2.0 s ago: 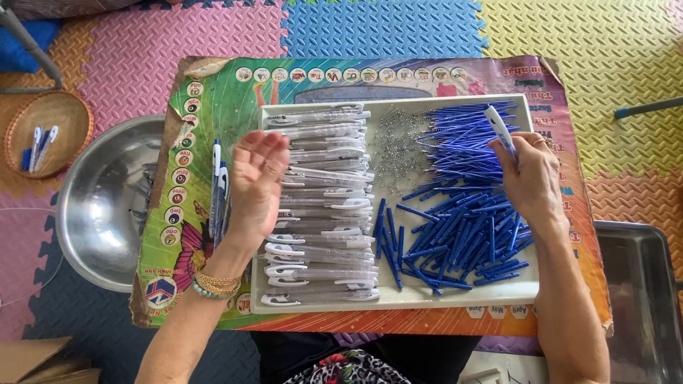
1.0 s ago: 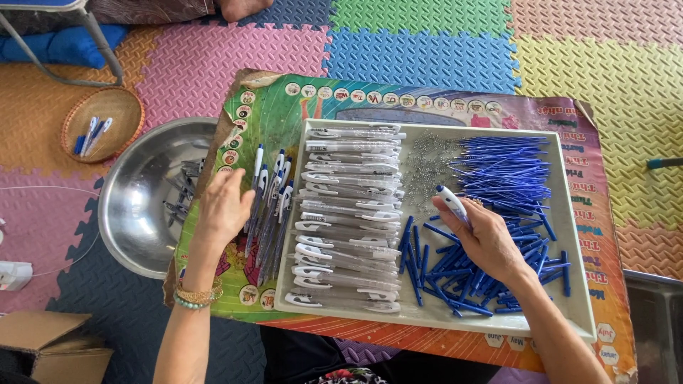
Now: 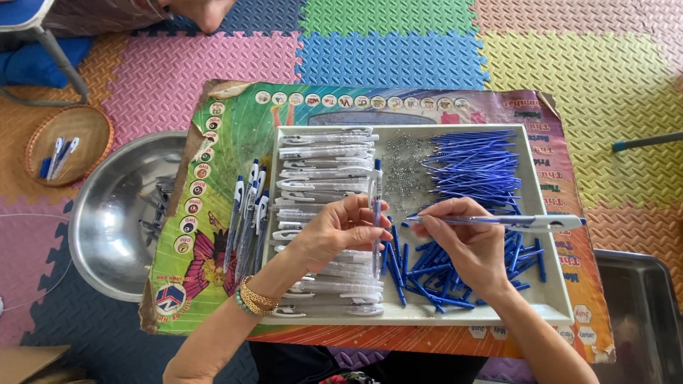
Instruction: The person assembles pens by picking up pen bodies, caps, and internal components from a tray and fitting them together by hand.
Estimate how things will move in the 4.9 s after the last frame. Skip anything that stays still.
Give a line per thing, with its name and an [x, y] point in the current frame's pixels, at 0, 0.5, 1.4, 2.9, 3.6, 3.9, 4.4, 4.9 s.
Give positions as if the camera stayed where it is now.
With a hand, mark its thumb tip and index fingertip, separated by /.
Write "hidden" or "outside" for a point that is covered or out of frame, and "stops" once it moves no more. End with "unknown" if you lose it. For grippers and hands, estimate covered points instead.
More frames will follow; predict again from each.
white and blue retractable pen: [496, 221] [486, 233] [436, 305] [584, 151] [455, 197] [430, 198] [451, 197] [516, 156]
clear pen with white clip: [377, 219] [387, 229] [386, 238] [368, 269] [311, 213] [307, 199] hidden hidden
blue plastic pen plunger: [378, 171] [399, 191] [397, 192] [518, 171] hidden hidden hidden hidden
thin blue ink refill: hidden hidden hidden [416, 206] [416, 206] [416, 206] [434, 207] hidden
left hand: [381, 232]/[387, 206] [397, 244]/[401, 210] [398, 250]/[398, 215] [377, 274]/[397, 226] [315, 222]/[324, 199] [323, 207]/[335, 202] [405, 212]/[398, 210] [363, 182]/[368, 166]
right hand: [424, 223]/[426, 216] [407, 227]/[412, 219] [401, 244]/[399, 245] [547, 154]/[533, 162] [450, 210]/[460, 207] [433, 213]/[437, 200] [456, 209]/[456, 202] [511, 166]/[526, 186]

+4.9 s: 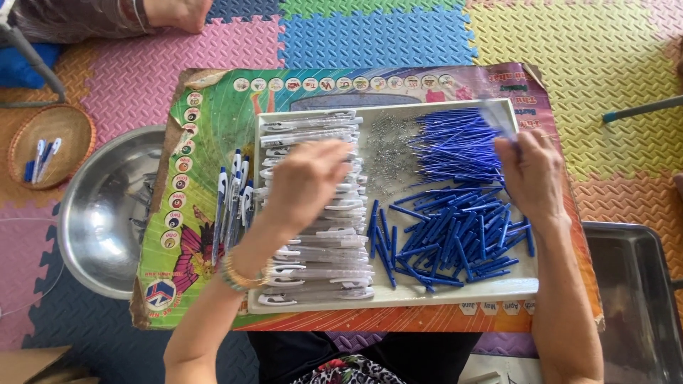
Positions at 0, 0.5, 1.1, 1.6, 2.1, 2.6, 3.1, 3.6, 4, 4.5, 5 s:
white and blue retractable pen: [504, 130] [558, 154] [523, 159] [487, 195] [478, 205] [438, 267] [459, 164] [532, 134] [500, 180] [450, 158] [486, 147]
clear pen with white clip: [219, 213] [221, 207] [244, 181] [373, 206] [383, 214] [382, 215] [382, 253] [372, 279] [374, 209] [388, 176] [350, 149]
blue plastic pen plunger: hidden hidden [229, 131] [383, 154] [391, 164] [393, 165] [431, 171] [470, 178] hidden hidden hidden
thin blue ink refill: hidden hidden hidden hidden hidden hidden hidden [361, 296] [390, 236] [421, 174] [435, 162]
left hand: [349, 166]/[353, 149] [226, 212]/[214, 190] [252, 193]/[259, 171] [375, 209]/[387, 186] [386, 220]/[396, 185] [393, 221]/[395, 186] [391, 252]/[410, 212] [384, 278]/[415, 216] [375, 218]/[393, 201] [385, 169]/[393, 172] [335, 155]/[361, 152]
right hand: [498, 141]/[514, 161] [512, 136]/[502, 143] [460, 165]/[463, 158] [414, 198]/[424, 192] [401, 204]/[411, 196] [391, 223]/[394, 224] [419, 191]/[409, 196] [503, 150]/[487, 159] [466, 194]/[460, 198] [429, 168]/[415, 168] [464, 161]/[458, 162]

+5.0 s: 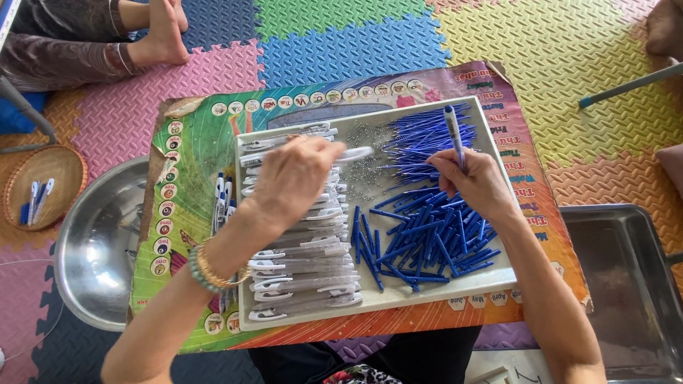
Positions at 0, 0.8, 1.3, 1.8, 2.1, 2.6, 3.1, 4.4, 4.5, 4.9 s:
white and blue retractable pen: [457, 144] [473, 137] [469, 137] [482, 132] [483, 133] [488, 135] [495, 134] [466, 214] [460, 234] [494, 219]
clear pen with white clip: [326, 159] [295, 132] [292, 128] [292, 128] [292, 128] [292, 128] [292, 128] hidden hidden hidden
clear pen with white clip: hidden hidden hidden hidden hidden hidden [227, 212] [372, 222] [371, 221] [366, 228]
left hand: [312, 166]/[336, 161] [310, 134]/[313, 126] [319, 144]/[321, 131] [262, 136]/[267, 119] [344, 158]/[348, 142] [244, 168]/[244, 151] [231, 230]/[229, 223] [384, 224]/[385, 185] [384, 224]/[383, 188] [380, 232]/[385, 199]
right hand: [437, 160]/[432, 161] [467, 144]/[465, 129] [461, 146]/[456, 135] [461, 141]/[458, 129] [462, 142]/[459, 129] [465, 144]/[461, 133] [468, 141]/[456, 143] [389, 212]/[395, 206] [382, 215]/[391, 214] [421, 195]/[417, 213]

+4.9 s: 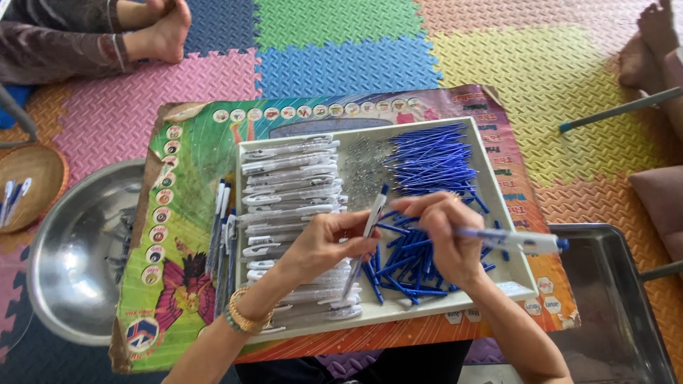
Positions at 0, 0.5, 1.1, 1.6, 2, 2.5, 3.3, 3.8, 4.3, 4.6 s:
white and blue retractable pen: [491, 236] [443, 214] [487, 175] [422, 168] [415, 165] [452, 150] [454, 165] [455, 159] [461, 160] [462, 158]
clear pen with white clip: [365, 241] [360, 241] [349, 243] [363, 199] [357, 191] [318, 158] [336, 157] [288, 137] stops
blue plastic pen plunger: [383, 193] [398, 216] hidden hidden hidden hidden hidden hidden hidden hidden
thin blue ink refill: hidden hidden hidden hidden [391, 188] [407, 171] hidden hidden hidden hidden
left hand: [379, 245]/[384, 212] [369, 250]/[384, 219] [372, 247]/[384, 217] [377, 188]/[376, 190] [365, 174]/[366, 183] [315, 160]/[322, 167] [359, 171]/[358, 151] [298, 147]/[305, 136] [282, 119]/[289, 114] [255, 125]/[267, 117]
right hand: [422, 210]/[416, 227] [401, 213]/[388, 210] [457, 190]/[450, 204] [402, 180]/[383, 179] [396, 177]/[380, 180] [430, 171]/[423, 174] [458, 173]/[453, 155] [453, 165]/[451, 154] stops

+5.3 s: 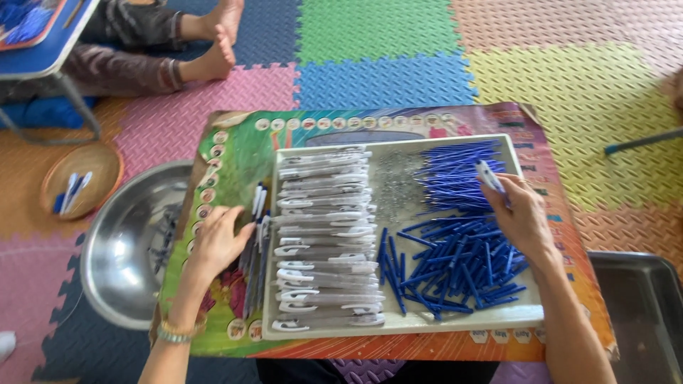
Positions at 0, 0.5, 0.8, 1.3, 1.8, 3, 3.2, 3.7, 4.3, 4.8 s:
white and blue retractable pen: [494, 182] [491, 188] [498, 185] [506, 182] [531, 180] [459, 214] [425, 254] [459, 213] [447, 259] [435, 275]
clear pen with white clip: [254, 222] [254, 222] [248, 222] [247, 232] [331, 201] [374, 220] [375, 223] [375, 219] [376, 232] [375, 236]
blue plastic pen plunger: hidden hidden hidden hidden hidden [383, 171] [388, 174] [388, 171] [384, 182] [387, 188]
left hand: [253, 227]/[243, 209] [251, 246]/[245, 219] [243, 244]/[237, 220] [243, 246]/[238, 231] [332, 195]/[345, 177] [374, 222]/[383, 197] [377, 225]/[386, 199] [373, 217]/[390, 197] [379, 232]/[387, 204] [379, 233]/[387, 207]
right hand: [485, 188]/[485, 180] [486, 193]/[485, 187] [489, 190]/[487, 195] [491, 187]/[488, 195] [480, 167]/[461, 194] [386, 209]/[396, 206] [390, 217]/[389, 217] [397, 210]/[404, 203] [388, 227]/[395, 230] [390, 237]/[391, 239]

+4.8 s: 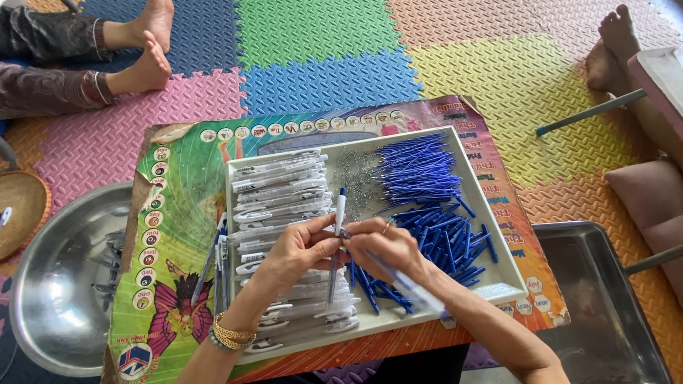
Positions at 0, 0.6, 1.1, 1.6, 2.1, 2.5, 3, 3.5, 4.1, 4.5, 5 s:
white and blue retractable pen: [399, 278] [413, 200] [446, 198] [394, 171] [422, 156] [422, 166] [429, 164] [427, 160] [430, 162] [406, 164] [340, 160]
clear pen with white clip: [336, 245] [345, 277] [325, 271] [338, 210] [297, 175] [317, 181] [316, 167] [311, 177] [306, 152] [299, 160] [268, 161]
blue plastic pen plunger: [343, 194] [376, 224] hidden hidden hidden hidden hidden hidden hidden hidden hidden
left hand: [340, 242]/[345, 213] [350, 277]/[367, 237] [338, 264]/[355, 218] [339, 196]/[348, 200] [294, 177]/[305, 179] [325, 182]/[330, 185] [325, 178]/[326, 180] [311, 181]/[318, 180] [318, 152]/[313, 158] [313, 148]/[311, 151] [279, 201]/[287, 194]
right hand: [351, 246]/[352, 247] [373, 212]/[370, 226] [433, 208]/[432, 221] [370, 181]/[352, 185] [402, 175]/[396, 178] [426, 173]/[423, 169] [435, 172]/[429, 166] [435, 167]/[426, 154] [432, 164]/[423, 153] [413, 167]/[400, 154] [354, 161]/[346, 158]

